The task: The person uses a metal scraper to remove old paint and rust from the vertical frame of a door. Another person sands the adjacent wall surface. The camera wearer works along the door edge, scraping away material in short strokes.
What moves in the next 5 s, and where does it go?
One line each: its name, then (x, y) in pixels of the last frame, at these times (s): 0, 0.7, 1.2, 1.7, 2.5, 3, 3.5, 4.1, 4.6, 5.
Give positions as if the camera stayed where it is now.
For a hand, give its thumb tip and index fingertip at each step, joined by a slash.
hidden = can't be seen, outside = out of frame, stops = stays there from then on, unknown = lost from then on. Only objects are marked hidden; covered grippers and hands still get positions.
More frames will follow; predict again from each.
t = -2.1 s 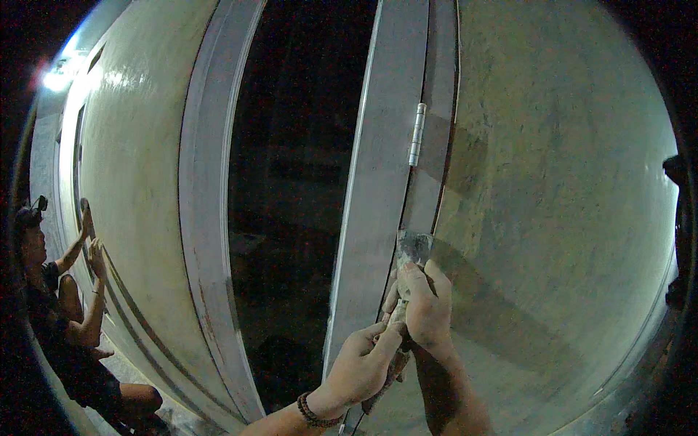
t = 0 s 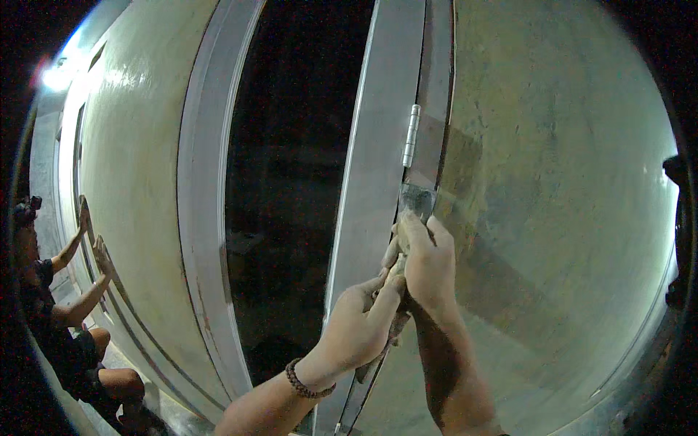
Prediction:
metal paint scraper: (411, 227) (416, 225) (423, 210) (423, 218) (500, 233) (488, 311) (476, 315) (469, 280) (446, 227) (444, 230)
left hand: (396, 282)/(405, 303) (402, 281)/(409, 296) (405, 264)/(410, 284) (410, 265)/(417, 281) (446, 253)/(435, 253) (422, 187)/(434, 169) (419, 184)/(423, 180) (432, 303)/(429, 292) (427, 284)/(425, 247) (434, 289)/(423, 234)
right hand: (410, 217)/(398, 238) (415, 215)/(404, 234) (421, 202)/(413, 226) (421, 205)/(416, 227) (503, 230)/(488, 232) (502, 302)/(492, 302) (478, 312)/(470, 310) (467, 284)/(462, 279) (441, 227)/(454, 238) (437, 232)/(453, 242)

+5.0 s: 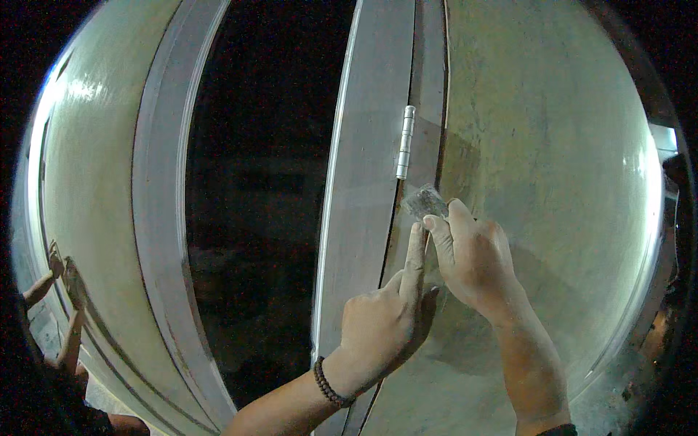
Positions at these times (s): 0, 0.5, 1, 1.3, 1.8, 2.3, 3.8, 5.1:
metal paint scraper: (438, 217) (426, 207) (352, 272) (462, 243) (423, 162) (391, 155) (400, 142) (410, 206)
left hand: (431, 297)/(412, 225) (410, 279)/(408, 232) (339, 278)/(338, 268) (386, 284)/(386, 298) (371, 296)/(371, 280) (345, 300)/(347, 276) (359, 295)/(367, 276) (373, 304)/(381, 288)
right hand: (430, 220)/(451, 231) (419, 219)/(437, 220) (378, 283)/(393, 269) (523, 228)/(523, 205) (475, 103)/(434, 116) (439, 85)/(408, 118) (415, 75)/(403, 113) (430, 150)/(411, 178)

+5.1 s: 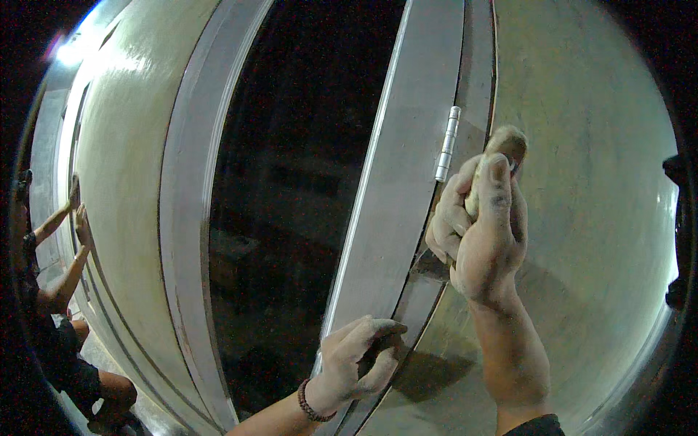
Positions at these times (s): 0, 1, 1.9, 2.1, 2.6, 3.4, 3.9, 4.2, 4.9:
metal paint scraper: (458, 223) (459, 244) (473, 283) (425, 398) (410, 395) (405, 391) (401, 388) stops
left hand: (381, 345)/(396, 327) (370, 352)/(376, 347) (376, 351)/(380, 351) (374, 382)/(395, 400) (390, 435)/(402, 433) (388, 435)/outside (384, 429)/(387, 430) (379, 427)/(381, 427) (380, 424)/(380, 401)
right hand: (498, 141)/(466, 182) (495, 184)/(467, 217) (484, 284)/(457, 287) (410, 421)/(403, 407) outside/(387, 424) (414, 375)/(391, 381) (404, 374)/(386, 384) (400, 379)/(383, 385) (394, 385)/(380, 395)

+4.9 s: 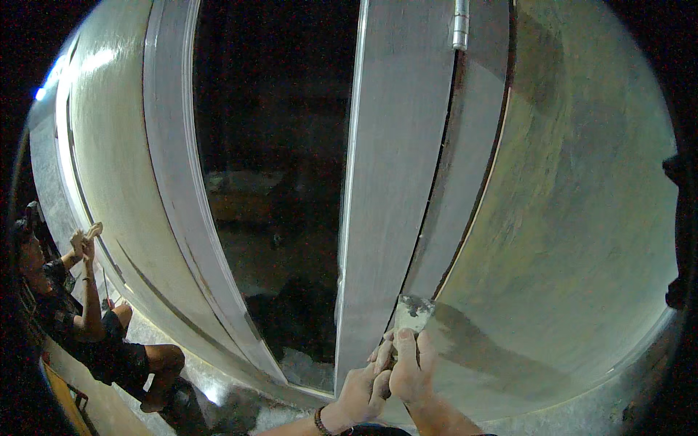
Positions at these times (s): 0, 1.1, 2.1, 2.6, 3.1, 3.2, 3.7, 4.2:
metal paint scraper: (408, 331) (409, 331) (408, 309) (396, 310) (410, 322) (405, 326) (409, 308) (409, 303)
left hand: (390, 371)/(391, 343) (387, 371)/(393, 356) (386, 361)/(394, 345) (377, 352)/(384, 342) (388, 368)/(396, 363) (383, 369)/(391, 376) (387, 360)/(395, 361) (384, 354)/(392, 342)
right hand: (403, 326)/(388, 337) (405, 329)/(392, 336) (406, 312)/(392, 323) (392, 306)/(379, 317) (407, 325)/(392, 334) (407, 326)/(392, 335) (410, 312)/(394, 320) (408, 306)/(392, 314)

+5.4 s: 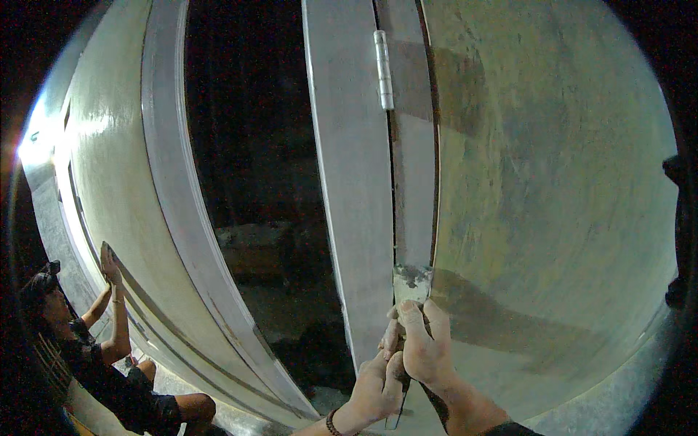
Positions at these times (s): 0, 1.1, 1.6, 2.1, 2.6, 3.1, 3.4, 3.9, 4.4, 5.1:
metal paint scraper: (409, 305) (406, 291) (382, 280) (386, 268) (378, 243) (374, 210) (365, 201) (381, 165) (398, 173) (405, 377)
left hand: (397, 357)/(403, 346) (392, 348)/(406, 342) (374, 330)/(384, 332) (374, 314)/(389, 315) (369, 298)/(382, 294) (361, 272)/(382, 274) (357, 259)/(376, 266) (369, 246)/(392, 242) (383, 361)/(380, 368) (355, 383)/(353, 387)
right hand: (404, 304)/(393, 317) (401, 299)/(393, 311) (377, 274)/(368, 290) (376, 257)/(369, 271) (366, 233)/(355, 252) (364, 206)/(355, 229) (357, 189)/(349, 212) (376, 163)/(362, 185) (380, 154)/(393, 173) (397, 370)/(410, 372)

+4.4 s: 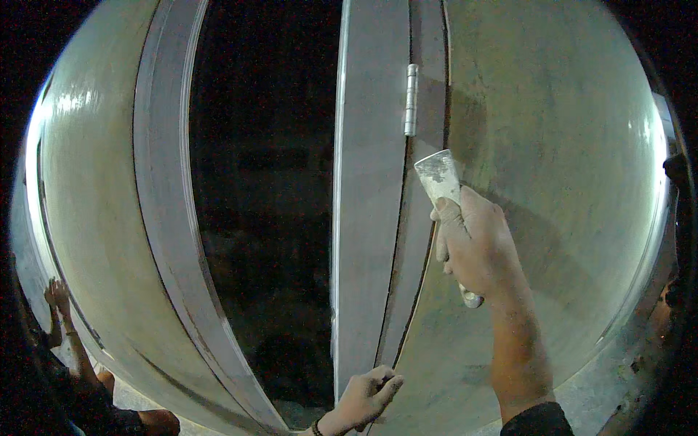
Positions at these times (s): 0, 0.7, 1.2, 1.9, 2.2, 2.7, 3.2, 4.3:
metal paint scraper: (450, 218) (414, 392) (412, 374) (420, 371) (400, 379) (394, 381) (394, 382) (385, 389)
left hand: (400, 380)/(394, 386) (367, 403)/(364, 406) (398, 409)/(399, 411) (431, 405)/(428, 394) (405, 414)/(407, 413) (386, 417)/(387, 415) (376, 419)/(373, 421) (361, 424)/(363, 404)
right hand: (440, 200)/(441, 216) (407, 386)/(417, 387) (408, 369)/(401, 372) (414, 368)/(411, 372) (403, 372)/(391, 383) (395, 370)/(385, 383) (400, 370)/(387, 378) (391, 376)/(379, 380)

